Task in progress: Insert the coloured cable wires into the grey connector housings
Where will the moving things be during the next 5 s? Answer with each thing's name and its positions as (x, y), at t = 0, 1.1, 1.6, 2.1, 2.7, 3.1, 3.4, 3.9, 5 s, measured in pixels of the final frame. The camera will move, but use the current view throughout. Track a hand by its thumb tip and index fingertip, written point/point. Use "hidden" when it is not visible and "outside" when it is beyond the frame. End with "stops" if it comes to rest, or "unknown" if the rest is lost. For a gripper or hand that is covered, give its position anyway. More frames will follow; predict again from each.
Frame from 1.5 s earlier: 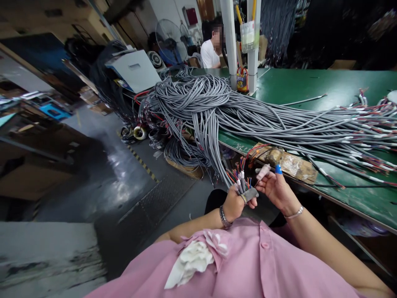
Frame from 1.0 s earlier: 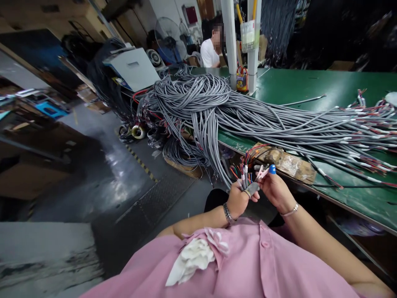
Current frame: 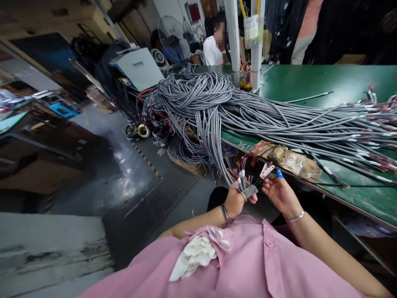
bunch of grey cables with coloured wire ends: (242, 181) (254, 200) (260, 202) (204, 193) (243, 187) (248, 187) (247, 189) (235, 182) (236, 184)
left hand: (255, 187)/(256, 192) (256, 219)/(255, 212) (260, 224)/(259, 215) (217, 201)/(228, 199) (256, 196)/(258, 194) (258, 197)/(256, 204) (259, 201)/(255, 202) (248, 184)/(247, 190) (250, 189)/(249, 196)
right hand: (278, 172)/(270, 177) (267, 212)/(264, 197) unknown

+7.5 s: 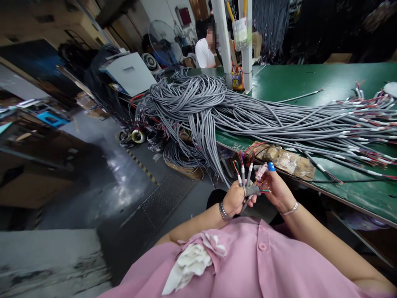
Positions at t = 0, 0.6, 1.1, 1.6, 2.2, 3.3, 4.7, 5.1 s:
left hand: (259, 187)/(255, 193) (258, 187)/(255, 191) (256, 185)/(254, 191) (255, 189)/(252, 195) (256, 183)/(254, 189) (253, 182)/(253, 187) (251, 181)/(250, 186) (251, 184)/(251, 189)

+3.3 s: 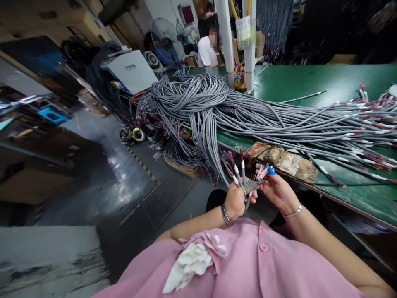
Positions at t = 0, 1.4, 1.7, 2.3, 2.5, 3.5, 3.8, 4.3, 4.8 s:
bunch of grey cables with coloured wire ends: (240, 178) (237, 178) (237, 180) (241, 189) (244, 191) (243, 192) (237, 188) (232, 184) (240, 179)
left hand: (255, 183)/(254, 188) (252, 182)/(251, 187) (252, 185)/(252, 191) (254, 194)/(252, 200) (258, 199)/(254, 204) (257, 200)/(256, 206) (251, 192)/(252, 198) (248, 187)/(248, 192) (257, 185)/(256, 190)
right hand: (270, 167)/(261, 171) (268, 168)/(261, 171) (269, 168)/(261, 172) (261, 191)/(260, 193) (257, 192)/(256, 195) (255, 194)/(256, 198) (254, 191)/(256, 195) (270, 177)/(263, 183) (272, 165)/(260, 171)

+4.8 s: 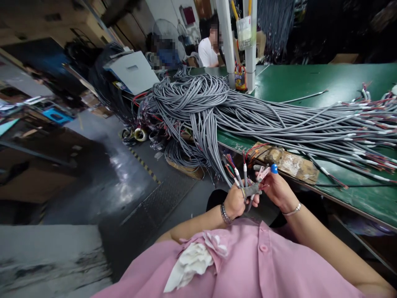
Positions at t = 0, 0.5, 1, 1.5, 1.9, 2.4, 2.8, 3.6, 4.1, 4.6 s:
bunch of grey cables with coloured wire ends: (241, 180) (242, 181) (239, 183) (241, 180) (240, 182) (238, 183) (240, 181) (242, 192) stops
left hand: (257, 186)/(256, 191) (259, 191)/(258, 196) (257, 189)/(256, 195) (257, 185)/(257, 189) (256, 187)/(256, 192) (254, 187)/(255, 192) (256, 185)/(255, 190) (256, 199)/(253, 204) (257, 197)/(255, 203) (258, 201)/(256, 205)
right hand: (273, 166)/(260, 172) (271, 166)/(262, 170) (269, 168)/(262, 173) (271, 168)/(258, 173) (271, 168)/(261, 171) (270, 171)/(263, 175) (270, 168)/(261, 175) (260, 188)/(259, 193) (263, 192)/(260, 192) (253, 192)/(254, 195)

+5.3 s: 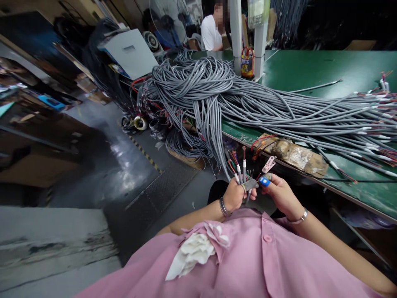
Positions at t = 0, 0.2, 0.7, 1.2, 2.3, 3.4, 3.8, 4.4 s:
bunch of grey cables with coloured wire ends: (240, 175) (239, 175) (249, 170) (253, 169) (248, 172) (247, 173) (247, 172) (244, 175)
left hand: (256, 180)/(256, 187) (255, 179)/(256, 185) (266, 181)/(263, 186) (268, 180)/(265, 186) (265, 179)/(263, 187) (264, 177)/(263, 184) (263, 176)/(261, 182) (261, 179)/(260, 184)
right hand: (262, 181)/(264, 185) (271, 179)/(272, 184) (277, 163)/(271, 170) (279, 159)/(259, 164) (279, 162)/(268, 168) (279, 164)/(273, 168) (277, 160)/(271, 163) (278, 161)/(270, 164)

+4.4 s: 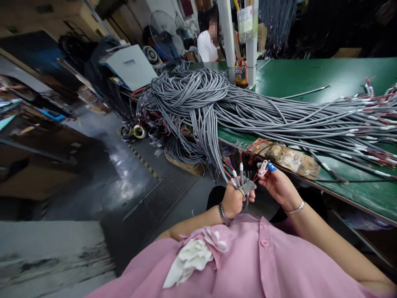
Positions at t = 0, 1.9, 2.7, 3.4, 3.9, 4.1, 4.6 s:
bunch of grey cables with coloured wire ends: (238, 180) (243, 197) (219, 210) (232, 190) (235, 186) (239, 189) (238, 191)
left hand: (254, 182)/(254, 188) (252, 213)/(257, 214) (234, 213)/(246, 212) (247, 193)/(255, 194) (250, 188)/(252, 193) (255, 193)/(253, 200) (254, 196)/(254, 203)
right hand: (271, 165)/(263, 168) (265, 203)/(262, 197) unknown

